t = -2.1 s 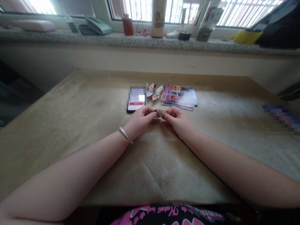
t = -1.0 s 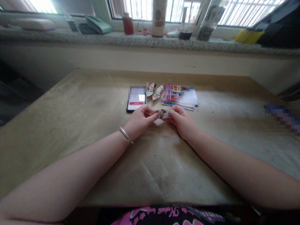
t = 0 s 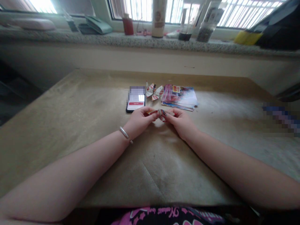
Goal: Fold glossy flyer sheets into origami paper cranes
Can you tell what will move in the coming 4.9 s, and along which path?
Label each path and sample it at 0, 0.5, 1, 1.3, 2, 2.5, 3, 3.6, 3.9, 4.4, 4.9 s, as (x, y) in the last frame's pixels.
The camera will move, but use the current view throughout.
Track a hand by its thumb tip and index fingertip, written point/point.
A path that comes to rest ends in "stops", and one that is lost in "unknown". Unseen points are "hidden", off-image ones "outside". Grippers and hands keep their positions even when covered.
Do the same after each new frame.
left hand: (163, 114)/(158, 117) (161, 111)/(156, 115) (161, 113)/(157, 116) (162, 113)/(157, 117) (159, 111)/(155, 116) (160, 111)/(155, 116) (160, 111)/(155, 116) (159, 110)/(155, 115) stops
right hand: (161, 113)/(164, 117) (167, 110)/(172, 115) (162, 113)/(163, 115) (162, 113)/(165, 118) (165, 112)/(169, 115) (167, 112)/(170, 115) (168, 111)/(164, 114) (166, 111)/(165, 111) (166, 108)/(162, 109) (168, 108)/(164, 108) (168, 106)/(166, 106)

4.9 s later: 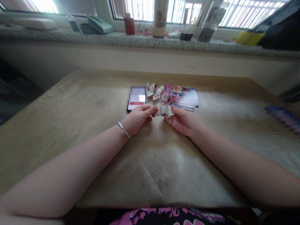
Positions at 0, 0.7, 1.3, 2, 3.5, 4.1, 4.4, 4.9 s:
folded flyer paper crane: (165, 111) (165, 110) (164, 108) (163, 112) (162, 114) (160, 97) (158, 92) (156, 95)
left hand: (160, 108)/(156, 115) (160, 108)/(157, 114) (157, 106)/(153, 112) (159, 109)/(154, 113) (159, 114)/(155, 106) (155, 118)/(155, 118) stops
right hand: (169, 105)/(167, 106) (169, 104)/(167, 105) (172, 101)/(173, 104) (168, 110)/(171, 112) (166, 112)/(167, 112) (165, 98)/(165, 99) (163, 92)/(163, 94) (161, 95)/(161, 96)

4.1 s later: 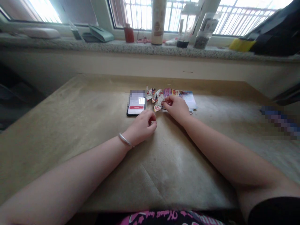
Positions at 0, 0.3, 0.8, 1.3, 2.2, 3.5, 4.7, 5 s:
folded flyer paper crane: (159, 103) (157, 98) (155, 100) (150, 108) stops
glossy flyer sheet: (184, 98) (184, 98) (184, 98) (184, 98) (178, 99) (173, 110) (175, 124) (174, 124)
left hand: (154, 122)/(154, 123) (154, 122)/(155, 122) (154, 122)/(156, 123) (154, 123)/(157, 123) (157, 125)/(159, 126) (156, 125)/(159, 126) (164, 132)/(166, 125) (162, 132)/(162, 130)
right hand: (163, 103)/(164, 104) (161, 97)/(162, 98) (160, 100)/(160, 101) (165, 104)/(164, 100) (178, 108)/(176, 103) (178, 123)/(175, 124) (190, 133)/(190, 135) (188, 132)/(187, 133)

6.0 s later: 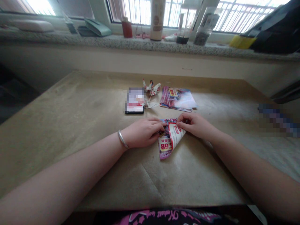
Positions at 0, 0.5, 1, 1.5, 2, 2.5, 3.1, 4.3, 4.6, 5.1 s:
glossy flyer sheet: (170, 134) (167, 134) (165, 134) stops
left hand: (159, 134)/(166, 133) (156, 131)/(159, 132) (153, 130)/(157, 132) (152, 128)/(158, 129) (153, 127)/(158, 129) (154, 126)/(158, 128) (158, 125)/(155, 123) (155, 127)/(158, 127) (155, 126)/(158, 127) (156, 127)/(156, 128)
right hand: (176, 124)/(178, 126) (170, 121)/(171, 124) (165, 119)/(166, 122) (164, 120)/(166, 122) (162, 122)/(165, 122) (164, 120)/(164, 120) (163, 120)/(163, 120) (164, 121)/(164, 122) stops

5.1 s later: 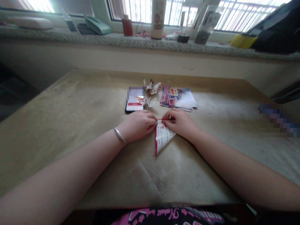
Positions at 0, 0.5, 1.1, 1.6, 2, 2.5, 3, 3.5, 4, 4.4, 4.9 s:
left hand: (157, 126)/(156, 127) (159, 129)/(154, 128) (161, 132)/(155, 127) (161, 137)/(155, 127) (162, 139)/(155, 127) stops
right hand: (165, 121)/(164, 121) (166, 129)/(166, 128) (170, 132)/(165, 136) (174, 136)/(169, 142) (175, 139)/(170, 143) (179, 138)/(174, 143) (182, 136)/(175, 140) (186, 130)/(181, 133) (192, 125)/(186, 127) (195, 123)/(189, 124) (190, 125)/(185, 126)

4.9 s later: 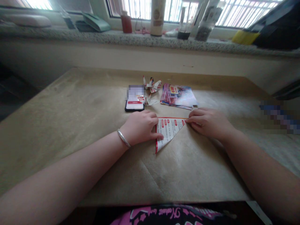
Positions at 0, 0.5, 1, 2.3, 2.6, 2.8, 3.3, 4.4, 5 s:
left hand: (163, 138)/(155, 126) (164, 137)/(156, 125) (164, 136)/(156, 124) (164, 135)/(157, 123) (164, 135)/(158, 123) (164, 133)/(157, 123) (163, 131)/(157, 124) (163, 134)/(157, 123) (161, 125)/(161, 118)
right hand: (191, 122)/(187, 124) (183, 132)/(178, 136) (181, 137)/(173, 141) (177, 144)/(167, 147) (176, 145)/(166, 148) (175, 147)/(164, 150) (173, 153)/(159, 156) (195, 116)/(190, 121) (180, 128)/(172, 123)

